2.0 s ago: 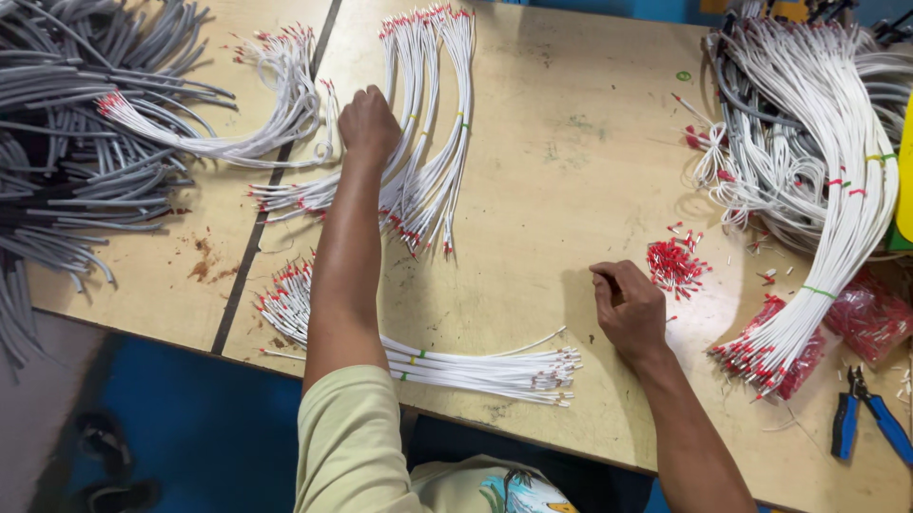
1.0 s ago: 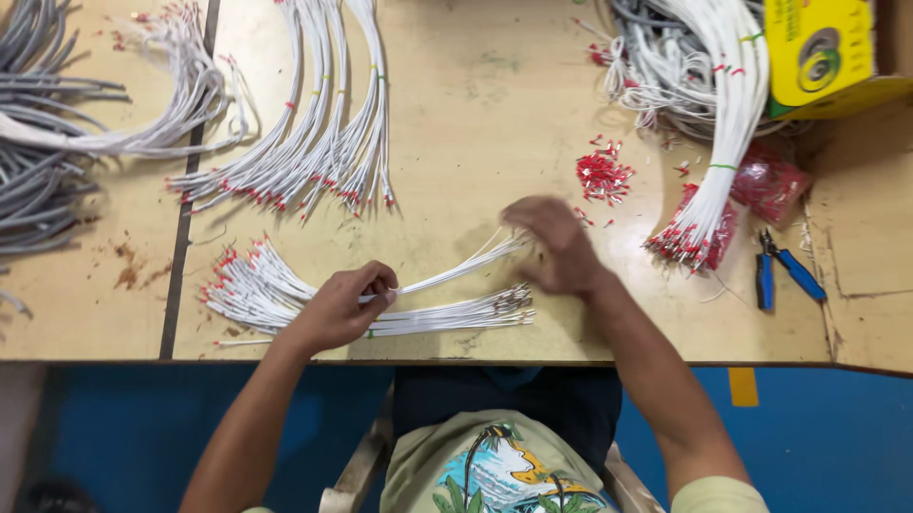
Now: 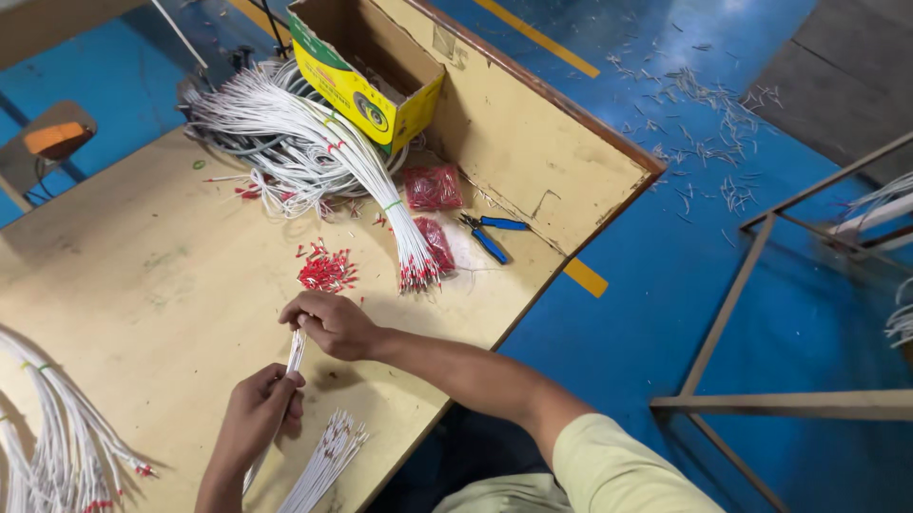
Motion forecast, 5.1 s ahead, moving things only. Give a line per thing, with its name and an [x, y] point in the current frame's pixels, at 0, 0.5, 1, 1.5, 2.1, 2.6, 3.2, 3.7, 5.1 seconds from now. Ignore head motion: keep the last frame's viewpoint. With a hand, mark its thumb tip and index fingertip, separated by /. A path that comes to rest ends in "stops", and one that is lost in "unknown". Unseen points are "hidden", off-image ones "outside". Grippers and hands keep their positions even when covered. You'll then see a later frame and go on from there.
small white wire bundle with red tips and green tie: [255, 467] [286, 361] outside outside outside outside outside outside outside
left hand: [293, 377]/[303, 388] [292, 369]/[305, 377] [310, 354]/[325, 356] [295, 351]/[320, 358] [308, 354]/[330, 361] [304, 354]/[304, 359] [285, 405]/[288, 408] [285, 417]/[276, 421] [259, 456]/[256, 458]
right hand: [301, 320]/[284, 318] [306, 330]/[299, 327] [328, 316]/[324, 328] [325, 308]/[318, 333] [319, 334]/[309, 332] [311, 345]/[315, 344] [306, 330]/[310, 329] [299, 331]/[306, 332] [291, 337]/[296, 340]

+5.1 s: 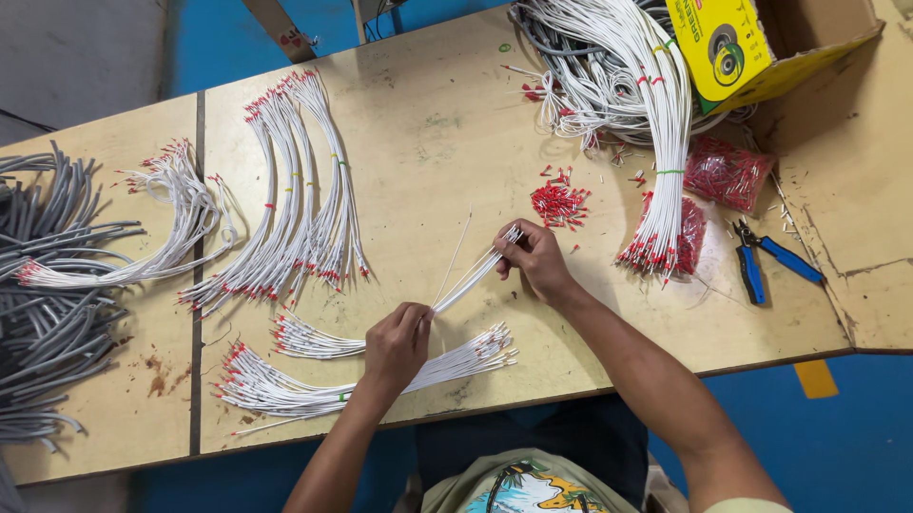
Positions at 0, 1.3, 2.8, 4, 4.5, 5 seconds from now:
small white wire bundle with red tips and green tie: [368, 345] [387, 339] [398, 336] stops
left hand: [429, 315]/[426, 315] [504, 243]/[507, 261] [511, 249]/[510, 261] [513, 264]/[508, 271] [510, 257]/[507, 267] [509, 249]/[517, 266]
right hand: [496, 240]/[498, 243] [519, 231]/[511, 226] [534, 216]/[524, 231] [532, 237]/[533, 247] [640, 175]/[632, 186] [548, 213]/[531, 226]

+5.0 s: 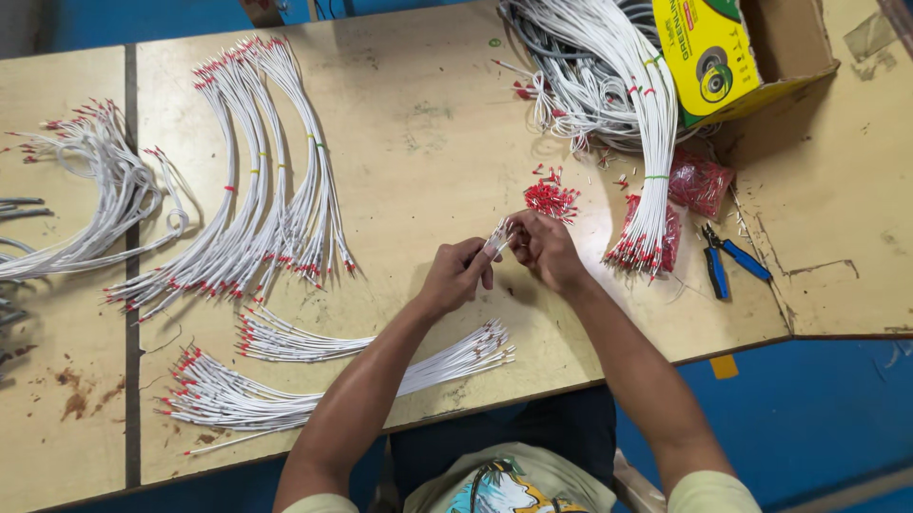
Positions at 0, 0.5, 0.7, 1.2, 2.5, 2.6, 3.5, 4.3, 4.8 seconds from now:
left hand: [492, 246]/[497, 263] [496, 258]/[495, 269] [495, 257]/[493, 273] [496, 263]/[493, 272] [493, 244]/[492, 259] [494, 248]/[491, 261] [489, 260]/[474, 272] [489, 260]/[489, 276] [489, 264]/[482, 280]
right hand: [528, 212]/[510, 223] [507, 240]/[507, 243] [509, 242]/[513, 245] [508, 243]/[512, 251] [553, 208]/[547, 216] [546, 208]/[535, 217] [506, 236]/[508, 243] [509, 242]/[499, 248] [497, 249]/[497, 252]

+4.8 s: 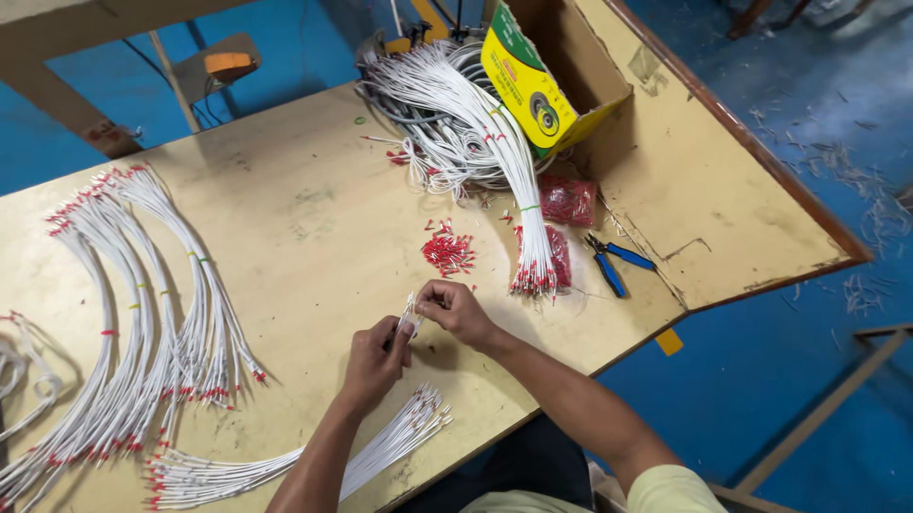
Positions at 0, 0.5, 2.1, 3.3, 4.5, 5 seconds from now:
small white wire bundle with red tips and green tie: [300, 453] [298, 455] [318, 443] [322, 439] [313, 444] [321, 444]
left hand: [411, 325]/[409, 342] [410, 327]/[409, 347] [424, 316]/[429, 336] [429, 364]/[426, 364] [427, 346]/[422, 359] [427, 328]/[431, 349]

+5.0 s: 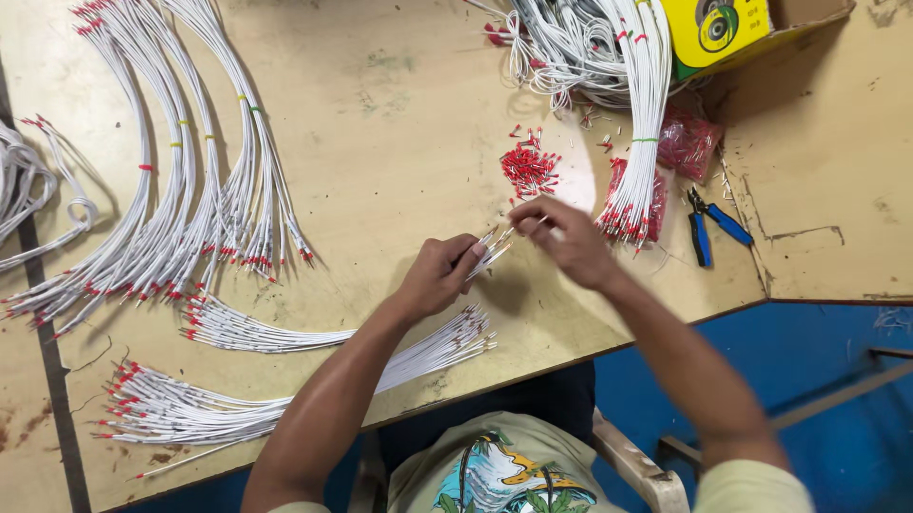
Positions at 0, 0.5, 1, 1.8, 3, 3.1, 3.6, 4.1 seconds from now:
small white wire bundle with red tips and green tie: [352, 335] [345, 335] [344, 329] [327, 322] [329, 342] [361, 325] [382, 312] [387, 314]
left hand: [482, 245]/[479, 268] [474, 259]/[471, 265] [466, 251]/[459, 264] [449, 218]/[460, 219] [434, 197]/[439, 196] [443, 199]/[446, 198] [457, 217]/[457, 207] [470, 225]/[467, 220]
right hand: [521, 225]/[514, 221] [492, 237]/[494, 243] [669, 176]/[665, 182] [522, 154]/[523, 135] [530, 213]/[535, 208] [526, 210]/[532, 208] [473, 212]/[475, 211] [499, 188]/[496, 179]

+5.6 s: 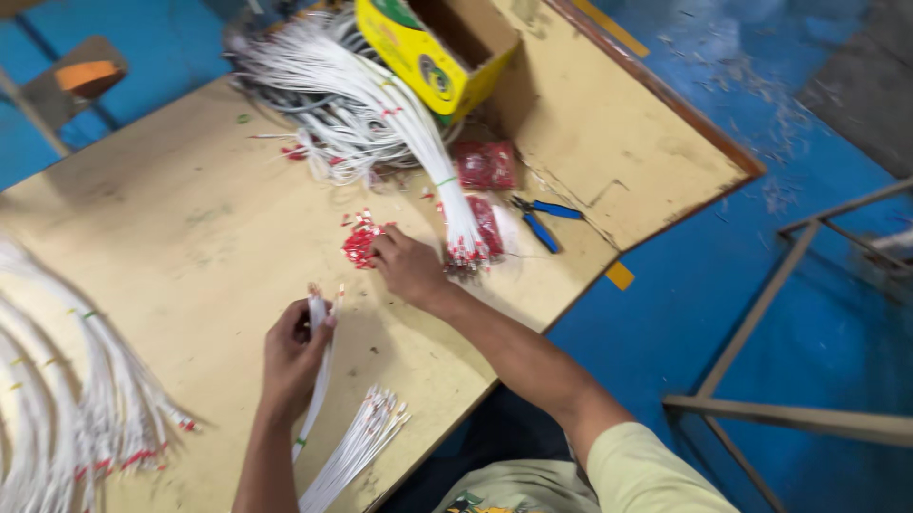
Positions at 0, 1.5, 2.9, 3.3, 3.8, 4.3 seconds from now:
small white wire bundle with red tips and green tie: [300, 442] [318, 429] stops
left hand: [332, 320]/[329, 311] [356, 311]/[347, 304] stops
right hand: [369, 260]/[373, 250] [368, 278]/[362, 275] [389, 271]/[393, 264] [377, 274]/[374, 269] [372, 274]/[365, 270] [366, 286]/[367, 279]

